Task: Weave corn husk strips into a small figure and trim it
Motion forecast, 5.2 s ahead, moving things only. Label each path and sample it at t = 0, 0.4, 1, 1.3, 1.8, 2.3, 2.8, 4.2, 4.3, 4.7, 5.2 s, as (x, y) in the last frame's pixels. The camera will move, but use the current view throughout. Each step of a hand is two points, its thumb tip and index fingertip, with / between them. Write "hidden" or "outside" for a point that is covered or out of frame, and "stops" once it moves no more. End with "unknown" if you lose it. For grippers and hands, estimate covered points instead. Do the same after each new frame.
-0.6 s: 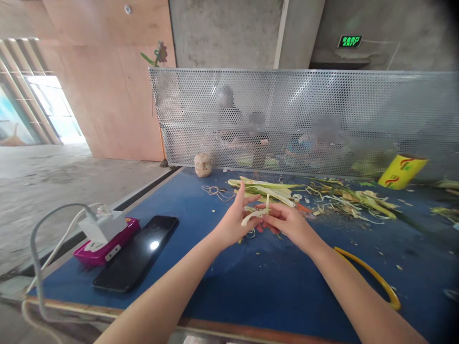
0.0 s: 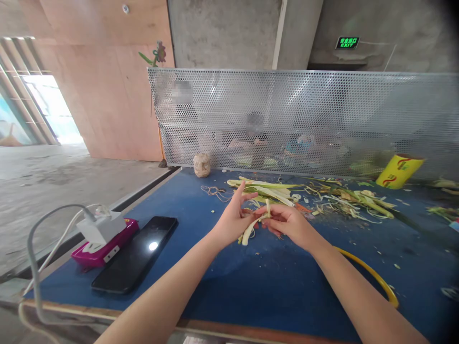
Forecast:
left hand: (263, 215)/(245, 177) (264, 216)/(247, 178) (256, 205)/(242, 178) (256, 207)/(234, 180) (263, 221)/(231, 189) (265, 216)/(238, 172) (256, 201)/(225, 167) (258, 205)/(241, 180) (259, 205)/(240, 179) (255, 201)/(225, 172) (265, 226)/(231, 190)
right hand: (261, 221)/(254, 215) (264, 210)/(264, 213) (261, 214)/(266, 221) (262, 213)/(263, 219) (262, 211)/(265, 216) (253, 225)/(258, 233) (253, 220)/(255, 228) (257, 215)/(261, 222) (256, 216)/(260, 223) (257, 217)/(257, 222) (263, 208)/(259, 216)

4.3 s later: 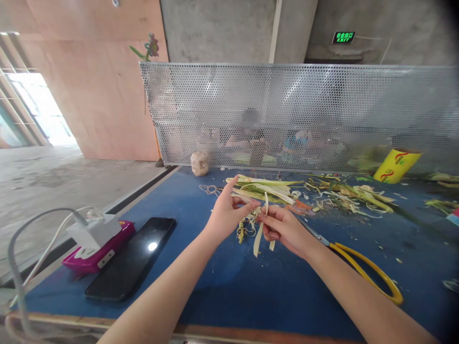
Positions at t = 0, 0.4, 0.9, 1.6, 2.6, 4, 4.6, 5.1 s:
left hand: (260, 204)/(239, 177) (256, 199)/(224, 170) (266, 225)/(230, 189) (265, 226)/(250, 195) (263, 213)/(251, 179) (266, 209)/(251, 187) (257, 204)/(235, 181) (259, 205)/(235, 178)
right hand: (257, 215)/(261, 222) (258, 216)/(258, 221) (264, 207)/(260, 214) (264, 204)/(260, 216) (262, 209)/(259, 201) (264, 206)/(257, 208) (261, 204)/(253, 203) (265, 200)/(262, 211)

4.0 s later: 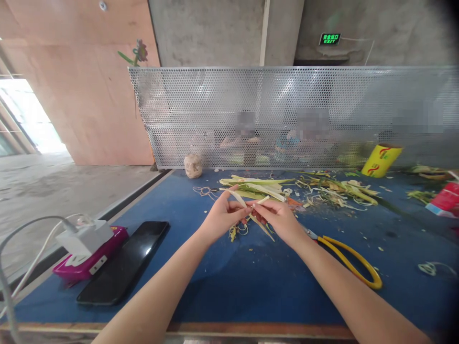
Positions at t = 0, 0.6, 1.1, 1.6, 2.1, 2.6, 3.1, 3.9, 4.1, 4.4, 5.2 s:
left hand: (254, 208)/(242, 187) (247, 203)/(226, 182) (249, 204)/(225, 179) unknown
right hand: (253, 204)/(247, 207) (250, 203)/(244, 203) (254, 199)/(253, 209) (255, 197)/(253, 207) (255, 202)/(254, 200) (249, 209)/(255, 202) (255, 202)/(259, 210) (253, 202)/(259, 214) (253, 203)/(257, 213) (255, 201)/(252, 208) (253, 217)/(249, 205)

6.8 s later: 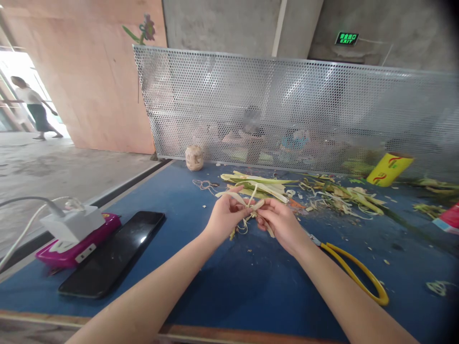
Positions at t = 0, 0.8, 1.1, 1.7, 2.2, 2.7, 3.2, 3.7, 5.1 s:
left hand: (254, 209)/(245, 188) (255, 213)/(242, 187) (253, 217)/(254, 218) (253, 219)/(256, 194) (254, 210)/(237, 180) (253, 215)/(235, 185) (253, 218)/(236, 191) (252, 225)/(244, 189) (251, 217)/(241, 200)
right hand: (257, 210)/(259, 207) (257, 212)/(251, 210) (256, 216)/(248, 207) (255, 214)/(258, 214) (260, 206)/(260, 213) (255, 217)/(254, 220) (254, 224)/(251, 227) (253, 213)/(255, 218) (256, 218)/(240, 205)

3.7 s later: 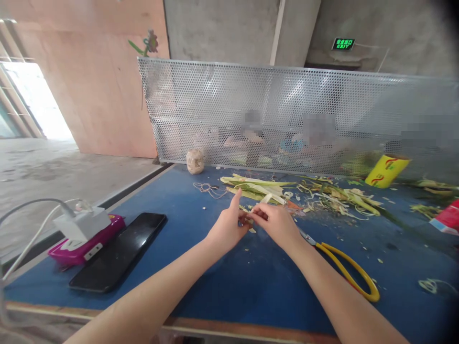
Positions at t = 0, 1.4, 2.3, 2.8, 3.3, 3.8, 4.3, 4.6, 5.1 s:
pale woven corn husk strips: (251, 211) (244, 214) (246, 216) (247, 216) (250, 209) (248, 205) (254, 205) (262, 203) (253, 207)
left hand: (249, 225)/(241, 191) (247, 218)/(238, 202) (250, 222)/(240, 198) (251, 221)/(239, 194) (247, 212)/(235, 188) (245, 209)/(229, 186) (246, 212)/(227, 188) (254, 223)/(236, 192) (245, 209)/(230, 184)
right hand: (249, 214)/(251, 219) (252, 218)/(237, 206) (251, 217)/(251, 218) (251, 217)/(254, 223) (251, 216)/(250, 204) (243, 218)/(243, 203) (248, 210)/(245, 207) (263, 196)/(261, 197) (245, 212)/(241, 218)

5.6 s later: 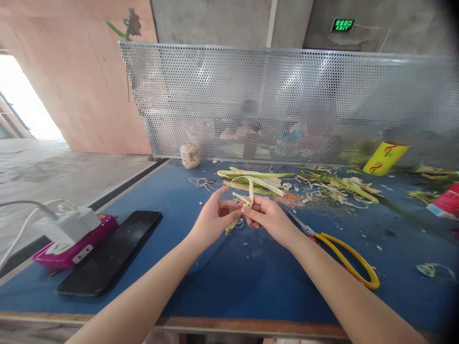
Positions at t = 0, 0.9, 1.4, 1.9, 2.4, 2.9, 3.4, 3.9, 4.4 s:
pale woven corn husk strips: (248, 202) (246, 208) (250, 207) (236, 204) (238, 201) (244, 208) (246, 205) (249, 203) (244, 205)
left hand: (245, 209)/(231, 187) (249, 211)/(228, 184) (253, 213)/(235, 181) (242, 205)/(226, 180) (239, 202)/(221, 172) (242, 206)/(224, 175) (239, 201)/(219, 173) (247, 222)/(228, 190) (245, 209)/(226, 180)
right hand: (241, 207)/(240, 209) (247, 201)/(233, 197) (255, 193)/(242, 189) (241, 210)/(249, 224) (255, 199)/(263, 219) (241, 212)/(238, 213) (243, 206)/(244, 215) (242, 207)/(243, 210) (245, 203)/(244, 215)

